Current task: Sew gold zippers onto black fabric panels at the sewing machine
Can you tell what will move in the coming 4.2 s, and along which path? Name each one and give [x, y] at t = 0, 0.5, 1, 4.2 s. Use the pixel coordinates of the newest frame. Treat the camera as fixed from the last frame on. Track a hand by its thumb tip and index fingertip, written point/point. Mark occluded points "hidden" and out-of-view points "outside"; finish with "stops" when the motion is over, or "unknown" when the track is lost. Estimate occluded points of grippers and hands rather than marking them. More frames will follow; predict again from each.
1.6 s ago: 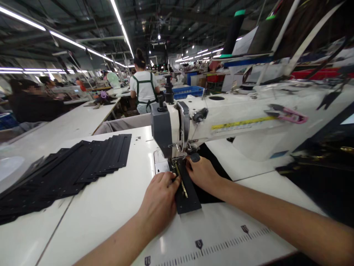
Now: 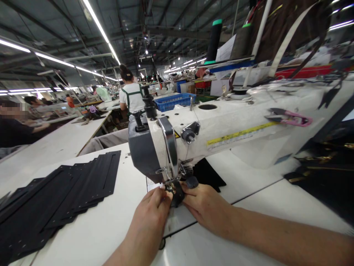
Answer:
black fabric panel with gold zipper: [202, 173] [202, 173] [201, 171] [224, 225]
left hand: [169, 201]/[176, 197] [170, 203]/[176, 198] [167, 200]/[172, 197] [176, 223]/[181, 217]
right hand: [183, 200]/[172, 204] [181, 200]/[172, 204] [182, 193]/[178, 198] [201, 169]/[200, 173]

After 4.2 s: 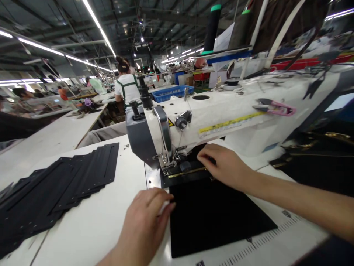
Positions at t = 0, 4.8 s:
black fabric panel with gold zipper: [211, 201] [207, 193]
left hand: [171, 201]/[175, 196] [165, 190]/[168, 184]
right hand: [194, 156]/[193, 160] [272, 175]/[257, 170]

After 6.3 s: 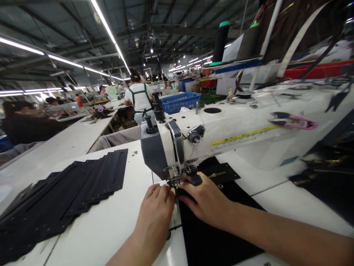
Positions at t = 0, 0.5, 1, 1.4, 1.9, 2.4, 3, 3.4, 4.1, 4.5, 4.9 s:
left hand: [167, 202]/[175, 193] [171, 198]/[176, 192] [174, 193]/[175, 192] [175, 193]/[176, 191] [173, 192]/[173, 192] [172, 191]/[172, 191] [172, 187]/[171, 188] stops
right hand: [184, 195]/[178, 191] [184, 195]/[178, 191] [184, 194]/[182, 191] [185, 193]/[183, 191] [183, 192]/[178, 188] [188, 184]/[182, 188] [186, 192]/[186, 187] [185, 193]/[181, 190] [186, 193]/[179, 192] stops

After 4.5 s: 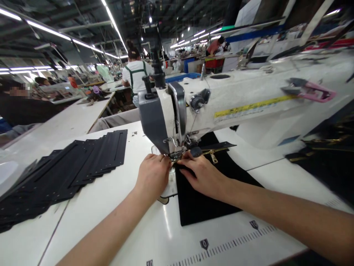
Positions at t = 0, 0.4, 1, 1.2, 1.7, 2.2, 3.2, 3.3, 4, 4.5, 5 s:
black fabric panel with gold zipper: [207, 198] [207, 197] [208, 197] [208, 196] [205, 194] [204, 192] [196, 194] [197, 199] [203, 220] [201, 213] [209, 198]
left hand: [168, 163]/[169, 165] [169, 163]/[169, 165] [169, 163]/[170, 166] [169, 165]/[171, 167] [167, 168]/[173, 167] [169, 165]/[173, 167] [166, 196]/[174, 192] [167, 199]/[176, 192] [188, 185]/[187, 180] [183, 175]/[186, 177] [174, 214]/[189, 209]
right hand: [183, 169]/[176, 167] [183, 170]/[176, 166] [185, 171]/[174, 168] [186, 172]/[174, 168] [185, 166]/[173, 161] [186, 165]/[175, 164] [211, 236]/[198, 217] [215, 250]/[200, 234] [223, 180]/[216, 193] [219, 230]/[195, 218] [201, 158]/[198, 151]

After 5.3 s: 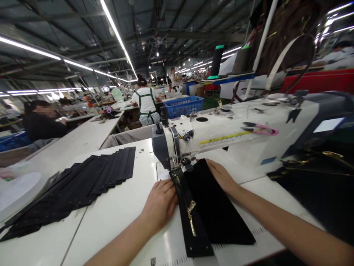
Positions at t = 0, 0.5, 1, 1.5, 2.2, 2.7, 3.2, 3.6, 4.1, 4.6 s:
black fabric panel with gold zipper: [204, 207] [205, 208] [205, 208] [203, 213] [206, 217] [205, 210] [201, 214] [198, 209] [201, 195] [201, 191]
left hand: [175, 199]/[183, 195] [175, 194]/[180, 194] [174, 195]/[178, 196] [172, 190]/[176, 181] [176, 190]/[181, 186] [176, 186]/[179, 185] [177, 198]/[182, 195] [179, 205]/[184, 198] [179, 213]/[186, 207] [180, 208]/[185, 203]
right hand: [204, 162]/[195, 163] [204, 169]/[197, 167] [199, 166]/[200, 168] [185, 186]/[179, 178] [184, 187]/[181, 179] [184, 182]/[179, 176] [189, 199]/[180, 187] [189, 223]/[182, 199] [198, 236]/[190, 228] [198, 230]/[187, 223]

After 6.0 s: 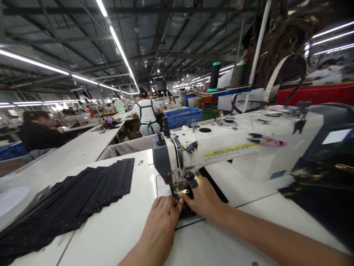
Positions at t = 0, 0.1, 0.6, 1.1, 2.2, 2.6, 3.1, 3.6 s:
black fabric panel with gold zipper: [191, 199] [191, 201] [192, 199] [195, 187] [204, 181] [201, 184] [204, 181] [204, 179]
left hand: [175, 214]/[185, 202] [177, 214]/[186, 202] [175, 215]/[186, 204] [179, 206]/[176, 200] [179, 202]/[183, 200] [176, 210]/[183, 209] [178, 200]/[181, 201] [177, 198]/[179, 200]
right hand: [185, 192]/[187, 188] [185, 192]/[187, 189] [184, 194]/[187, 189] [184, 192]/[185, 199] [187, 201]/[180, 195] [188, 205]/[182, 198] [186, 196]/[182, 196] [186, 195]/[181, 196]

